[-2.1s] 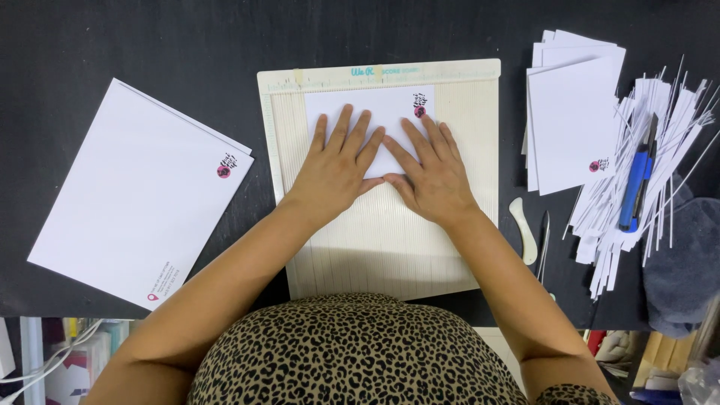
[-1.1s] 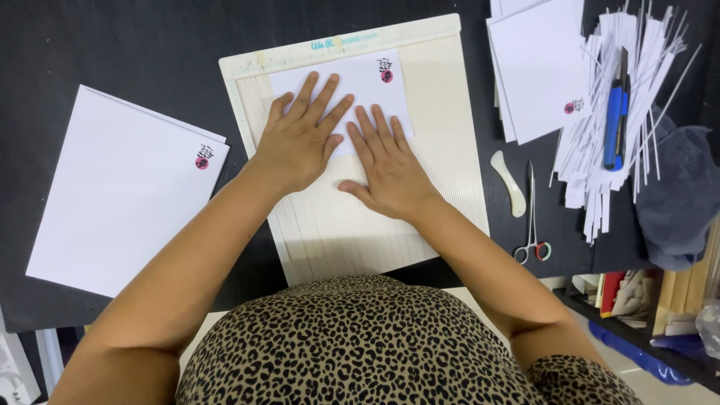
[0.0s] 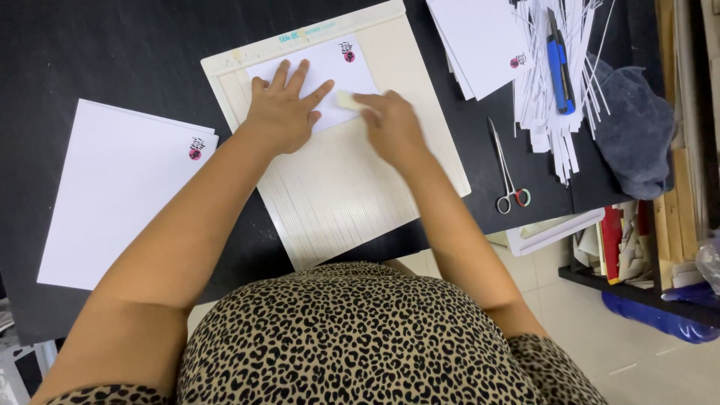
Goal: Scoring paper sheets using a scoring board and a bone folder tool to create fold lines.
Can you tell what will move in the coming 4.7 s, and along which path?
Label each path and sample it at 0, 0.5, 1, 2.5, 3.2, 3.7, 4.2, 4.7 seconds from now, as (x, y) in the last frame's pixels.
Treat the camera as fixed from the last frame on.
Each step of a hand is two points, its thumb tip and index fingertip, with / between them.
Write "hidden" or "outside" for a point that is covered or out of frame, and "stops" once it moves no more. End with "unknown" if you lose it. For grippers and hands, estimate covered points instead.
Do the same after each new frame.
cream bone folder: (360, 105) (366, 120) (370, 114) (343, 126) (284, 168) (301, 146) (380, 121) (468, 126)
left hand: (319, 112)/(329, 82) (328, 107)/(335, 73) (338, 88)/(342, 52) (340, 89)/(353, 58) (342, 89)/(354, 58) (323, 78)/(349, 71) (343, 102)/(343, 72) (311, 139)/(330, 87)
right hand: (367, 110)/(355, 95) (377, 128)/(367, 112) (381, 121)/(371, 110) (343, 145)/(353, 116) (296, 214)/(291, 167) (314, 146)/(306, 140) (391, 125)/(383, 117) (464, 127)/(463, 116)

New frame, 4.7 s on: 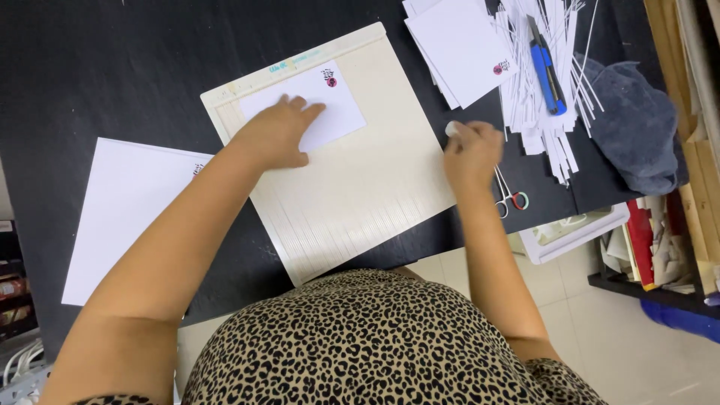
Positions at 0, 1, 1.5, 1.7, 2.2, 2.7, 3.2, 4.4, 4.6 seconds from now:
cream bone folder: (459, 135) hidden hidden hidden (473, 156) stops
white paper sheet with pink logo: (302, 111) (463, 16) (531, 27) (534, 29) (490, 18) (443, 49) (467, 44) stops
white paper sheet with pink logo: (133, 223) (133, 223) (133, 223) (133, 223) (133, 223) (133, 223) (132, 234) (305, 136) (299, 135)
left hand: (305, 160)/(320, 110) (143, 247)/(113, 249) unknown
right hand: (455, 136)/(453, 126) (453, 104)/(445, 69) (481, 72)/(464, 78) (482, 72)/(465, 74) (506, 82)/(523, 61) (445, 104)/(458, 85) (412, 125)/(416, 105) (334, 129)/(350, 124) (325, 128)/(347, 111)

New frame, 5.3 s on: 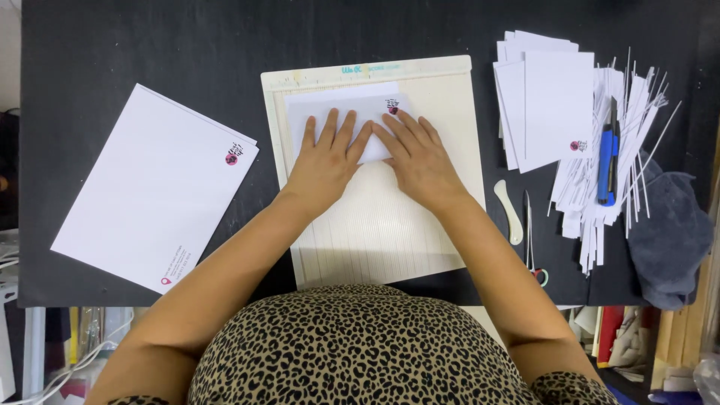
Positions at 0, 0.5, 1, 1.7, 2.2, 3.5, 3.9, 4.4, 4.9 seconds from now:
cream bone folder: (511, 211) (511, 211) (511, 211) (511, 211) (511, 211) (511, 211) (511, 211) (511, 198) (511, 181)
left hand: (356, 162)/(369, 125) (359, 160)/(366, 119) (361, 162)/(361, 117) (362, 163)/(362, 118) (363, 164)/(362, 120) (351, 144)/(361, 118) (355, 130)/(368, 100) (351, 125)/(379, 110) (361, 131)/(382, 113)
right hand: (383, 156)/(374, 127) (374, 162)/(370, 126) (372, 159)/(367, 124) (374, 161)/(368, 126) (373, 161)/(368, 126) (347, 190)/(358, 139) (346, 189)/(360, 140) (489, 191)/(493, 169) (510, 189)/(504, 171)

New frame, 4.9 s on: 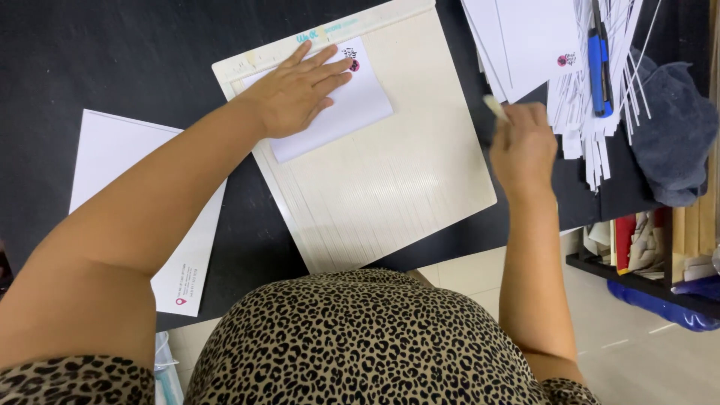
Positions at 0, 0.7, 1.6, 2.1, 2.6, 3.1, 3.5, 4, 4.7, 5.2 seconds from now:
cream bone folder: (501, 114) (354, 133) (397, 113) (347, 133) (406, 112) (346, 143) (316, 157) (302, 169) (301, 158) (389, 132)
left hand: (332, 100)/(350, 75) (337, 137)/(349, 74) (335, 137)/(359, 92) (334, 141)/(359, 92) (335, 138)/(360, 91) (335, 109)/(360, 93) stops
right hand: (500, 122)/(491, 105) (365, 152)/(355, 121) (395, 116)/(394, 106) (349, 134)/(343, 125) (408, 113)/(404, 104) (357, 164)/(353, 135) (333, 196)/(322, 154) (317, 214)/(306, 167) (311, 157)/(301, 149) (399, 133)/(391, 125)

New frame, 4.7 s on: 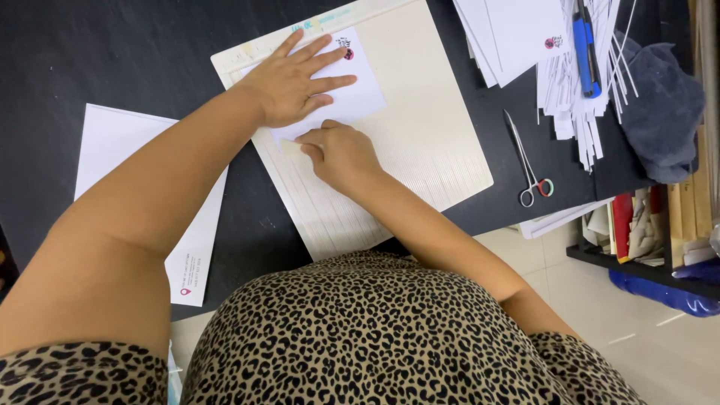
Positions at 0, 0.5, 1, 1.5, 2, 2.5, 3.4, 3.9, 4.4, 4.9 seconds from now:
cream bone folder: (299, 146) (385, 119) (371, 118) (308, 144) (413, 123) (508, 140) stops
white paper sheet with pink logo: (315, 88) (316, 89) (317, 89) (317, 89) (316, 90) (316, 90) (460, 12) (521, 8) stops
white paper sheet with pink logo: (141, 197) (141, 197) (141, 197) (141, 197) (141, 197) (146, 206) (145, 113) (308, 154) (344, 160) (337, 115)
left hand: (331, 99)/(354, 81) (331, 100)/(355, 81) (331, 99)/(354, 80) (330, 98)/(354, 81) (281, 112)/(272, 71) (170, 231)/(57, 215) (68, 168)/(66, 168) (261, 151)/(275, 153) (314, 175)/(296, 159) (329, 177)/(309, 141)
right hand: (309, 146)/(299, 139) (394, 121)/(385, 112) (372, 116)/(372, 112) (311, 141)/(308, 138) (414, 127)/(424, 116) (379, 115)/(411, 76) (507, 71)/(516, 55) (478, 112)/(492, 75) (401, 157)/(404, 130) (399, 133)/(389, 116)

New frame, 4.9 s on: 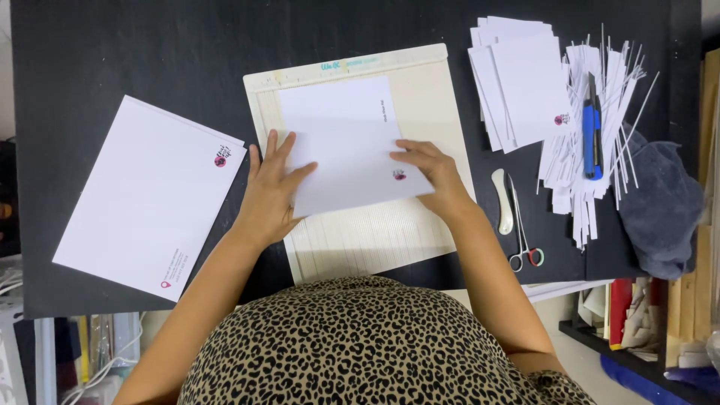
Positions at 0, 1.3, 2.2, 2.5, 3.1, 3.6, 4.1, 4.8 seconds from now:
white paper sheet with pink logo: (348, 149) (339, 122) stops
left hand: (324, 205)/(314, 168) (342, 153)/(355, 120) (343, 158)/(349, 119) (343, 159)/(349, 119) (344, 160)/(348, 121) (337, 135)/(349, 121) (336, 143)/(352, 117) (357, 131)/(371, 99)
right hand: (398, 177)/(391, 160) (366, 154)/(357, 122) (362, 150)/(353, 119) (362, 151)/(353, 120) (364, 153)/(354, 122) (364, 156)/(358, 125) (342, 193)/(348, 137) (502, 211)/(509, 190)

